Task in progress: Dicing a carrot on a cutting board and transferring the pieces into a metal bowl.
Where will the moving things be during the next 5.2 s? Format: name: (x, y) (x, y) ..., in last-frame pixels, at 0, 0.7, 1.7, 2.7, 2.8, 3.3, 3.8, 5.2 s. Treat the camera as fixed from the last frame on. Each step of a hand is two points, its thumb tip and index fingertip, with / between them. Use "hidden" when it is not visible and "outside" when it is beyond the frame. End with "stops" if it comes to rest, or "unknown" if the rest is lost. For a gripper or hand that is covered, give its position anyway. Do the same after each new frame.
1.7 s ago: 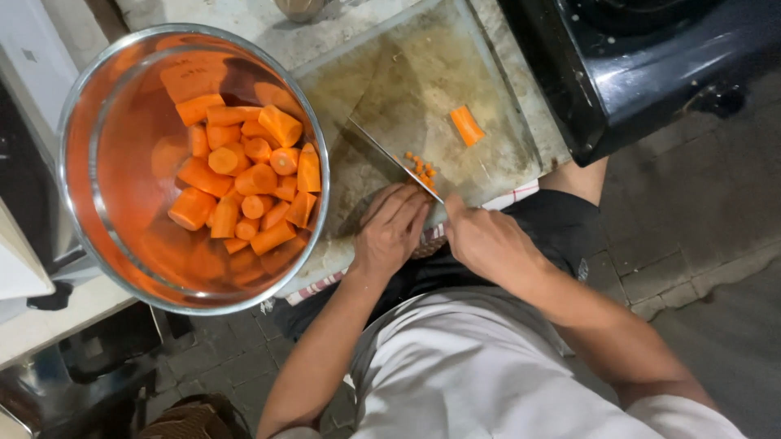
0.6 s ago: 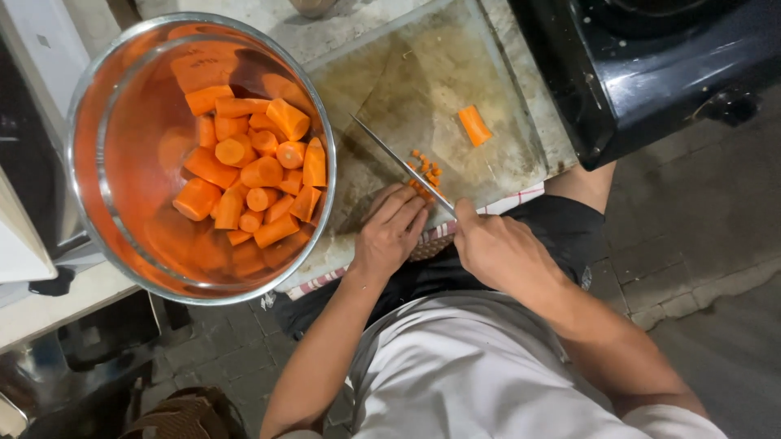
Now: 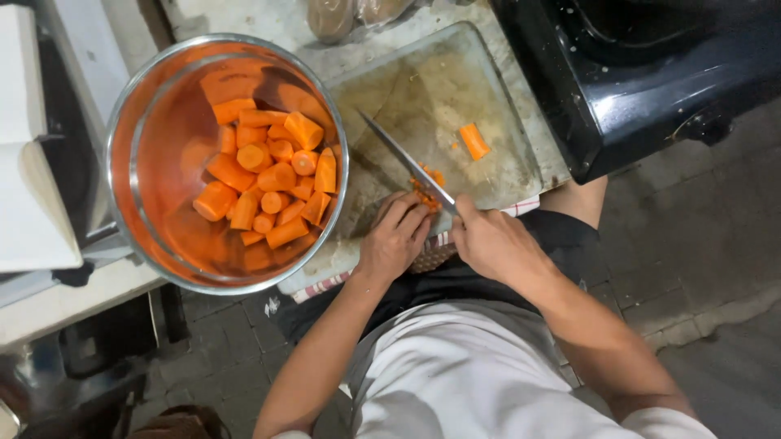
kitchen knife: (425, 178) (419, 187) (416, 192) (429, 175) (427, 180) (422, 176) (422, 175) (436, 178)
bunch of finely cut carrot: (426, 191) (427, 183) (428, 186) (439, 175) (438, 174) (435, 169) (435, 174) (436, 179)
left hand: (431, 211)/(430, 204) (428, 210)/(426, 205) (425, 214)/(424, 208) (433, 202)/(434, 197) (436, 204)/(434, 198) (430, 198)/(430, 196) (427, 203)/(431, 200) (426, 194)/(425, 184)
right hand: (454, 222)/(465, 221) (455, 230)/(464, 236) (451, 233)/(457, 235) (458, 217)/(466, 214) (460, 221)/(465, 219) (457, 218)/(462, 222) (449, 215)/(458, 213) (464, 211)/(477, 204)

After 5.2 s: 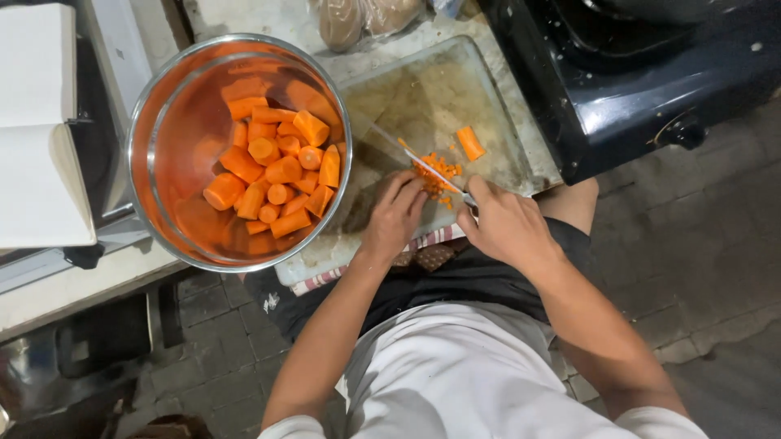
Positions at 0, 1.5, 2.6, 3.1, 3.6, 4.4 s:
kitchen knife: (437, 176) (522, 180) (439, 195) (436, 178) (452, 208) (501, 188)
bunch of finely cut carrot: (437, 177) (418, 195) (429, 165) hidden hidden (238, 136)
left hand: (427, 191)/(427, 181) (317, 175)/(316, 164) (444, 151)/(429, 128) (422, 133)/(407, 99) (233, 124)/(203, 96) (455, 190)/(460, 187)
right hand: (462, 207)/(475, 202) (565, 229)/(564, 212) (454, 233)/(451, 219) (438, 250)/(443, 231) (484, 279)/(487, 259) (526, 239)/(526, 221)

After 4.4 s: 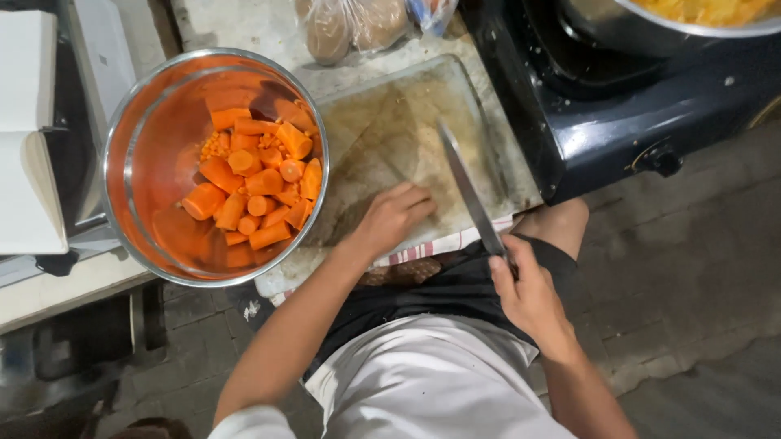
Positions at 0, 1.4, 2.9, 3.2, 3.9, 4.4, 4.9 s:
kitchen knife: (476, 210) (418, 203) (449, 185) (453, 211) (432, 226) (420, 219) (411, 216)
short thick carrot chunk: hidden (410, 195) (407, 200) (412, 205) (398, 221) (399, 212) (401, 211)
left hand: (431, 209)/(436, 206) (416, 217)/(416, 214) (412, 214)/(409, 177) (417, 215)/(409, 200) (401, 235)/(391, 216) (405, 222)/(409, 214) (402, 222)/(409, 212)
right hand: (497, 262)/(499, 243) (443, 244)/(450, 250) (467, 221)/(474, 237) (468, 247)/(477, 257) (451, 265)/(463, 271) (447, 260)/(455, 261) (437, 254)/(447, 259)

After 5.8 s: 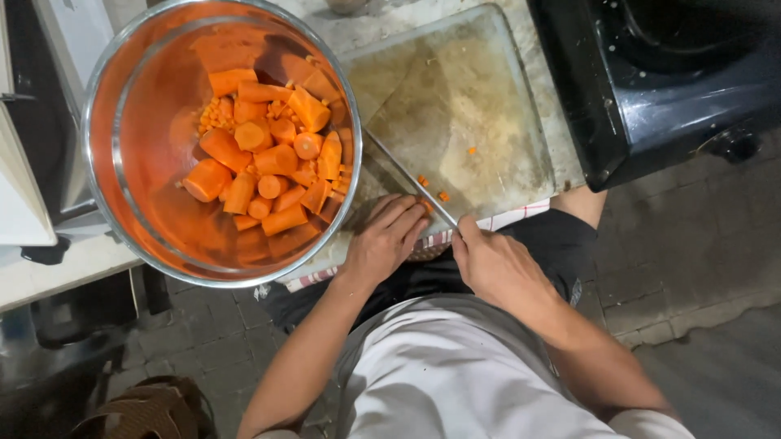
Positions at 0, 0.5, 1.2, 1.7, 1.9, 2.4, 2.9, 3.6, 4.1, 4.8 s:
kitchen knife: (430, 198) (429, 194) (428, 196) (427, 207) (425, 204) (421, 203) (416, 204) (475, 217) (534, 204) (439, 205)
short thick carrot chunk: (426, 201) (429, 203) (422, 212) (424, 198) (424, 195) (424, 200) (427, 197) (430, 191) (432, 188) (435, 160)
left hand: (431, 221)/(431, 210) (427, 224)/(426, 214) (431, 223)/(427, 212) (422, 220)/(422, 216) (419, 219)/(421, 215) (420, 223)/(418, 217) (420, 218)/(418, 214) (473, 204)/(478, 195) (438, 186)/(424, 154) (447, 159)/(430, 121)
right hand: (456, 240)/(466, 248) (453, 240)/(466, 243) (455, 227)/(467, 235) (455, 251)/(465, 256) (457, 250)/(464, 257) (448, 244)/(460, 250) (441, 238)/(453, 244) (501, 260)/(511, 237) (558, 244)/(549, 239) (446, 247)/(439, 243)

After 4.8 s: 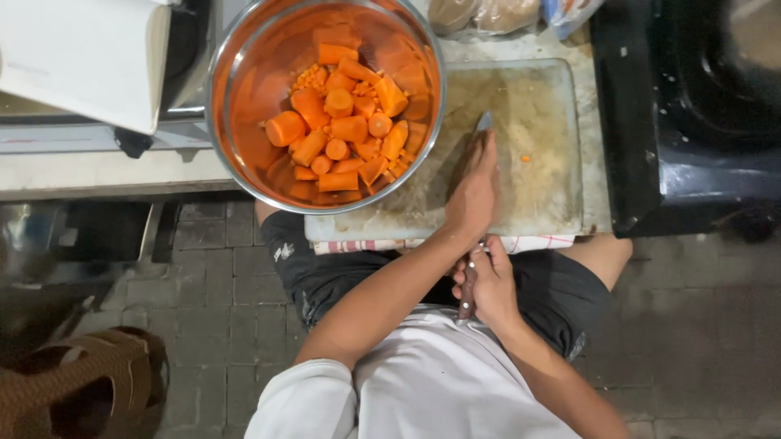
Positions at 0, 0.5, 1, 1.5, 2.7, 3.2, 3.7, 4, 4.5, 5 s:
kitchen knife: (477, 207) (441, 216) (600, 221) (577, 217) (568, 213) (515, 216) (511, 221) (502, 228) (490, 194) (509, 202)
short thick carrot chunk: (482, 171) (431, 137) (361, 91) hidden hidden hidden hidden hidden hidden hidden
long tapered carrot piece: (359, 71) (359, 71) (359, 71) (359, 71) (508, 205) (503, 195) (504, 189) (511, 182) (507, 184) (505, 190)
left hand: (496, 170)/(491, 132) (405, 59)/(414, 57) (503, 166)/(521, 153) (480, 215)/(496, 203) (464, 190)/(484, 177) (487, 205)/(501, 195) (495, 195)/(503, 192) (497, 182)/(506, 181) (488, 192)/(502, 185) (487, 200)/(499, 192)
right hand: (473, 247)/(468, 242) (443, 273)/(448, 274) (581, 283)/(590, 287) (558, 282)/(570, 277) (563, 260)/(559, 253) (530, 261)/(533, 253) (529, 268)/(530, 263) (520, 284)/(530, 282) (505, 240)/(516, 245) (531, 254)/(531, 258)

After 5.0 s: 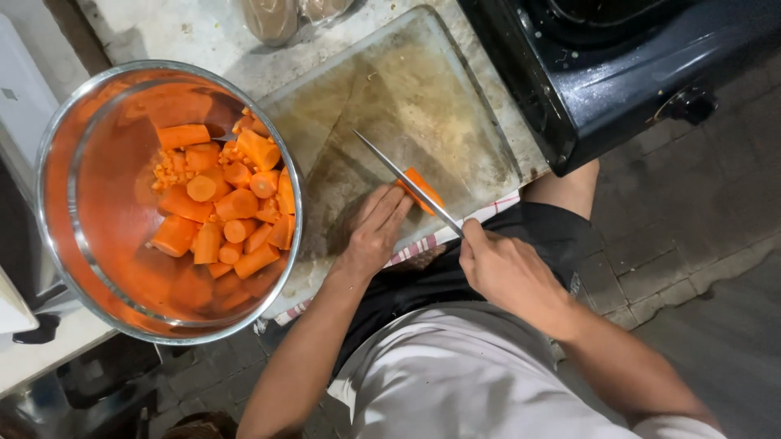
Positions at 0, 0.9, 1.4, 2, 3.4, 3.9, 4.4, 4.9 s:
kitchen knife: (430, 201) (417, 197) (456, 190) (472, 207) (436, 219) (433, 213) stops
long tapered carrot piece: (420, 191) (414, 178) (416, 197) (416, 199) (401, 215) (399, 214) (396, 207) (387, 206)
left hand: (405, 214)/(415, 196) (396, 211)/(409, 195) (401, 212)/(410, 195) (400, 210)/(408, 193) (394, 234)/(398, 214) (400, 228)/(412, 218) (395, 228)/(408, 212) (384, 221)/(397, 209)
right hand: (473, 246)/(476, 250) (462, 241)/(468, 240) (486, 229)/(493, 246) (500, 251)/(500, 267) (472, 259)/(479, 257) (470, 256)/(478, 255) (474, 252)/(484, 255) (481, 255)/(490, 258)

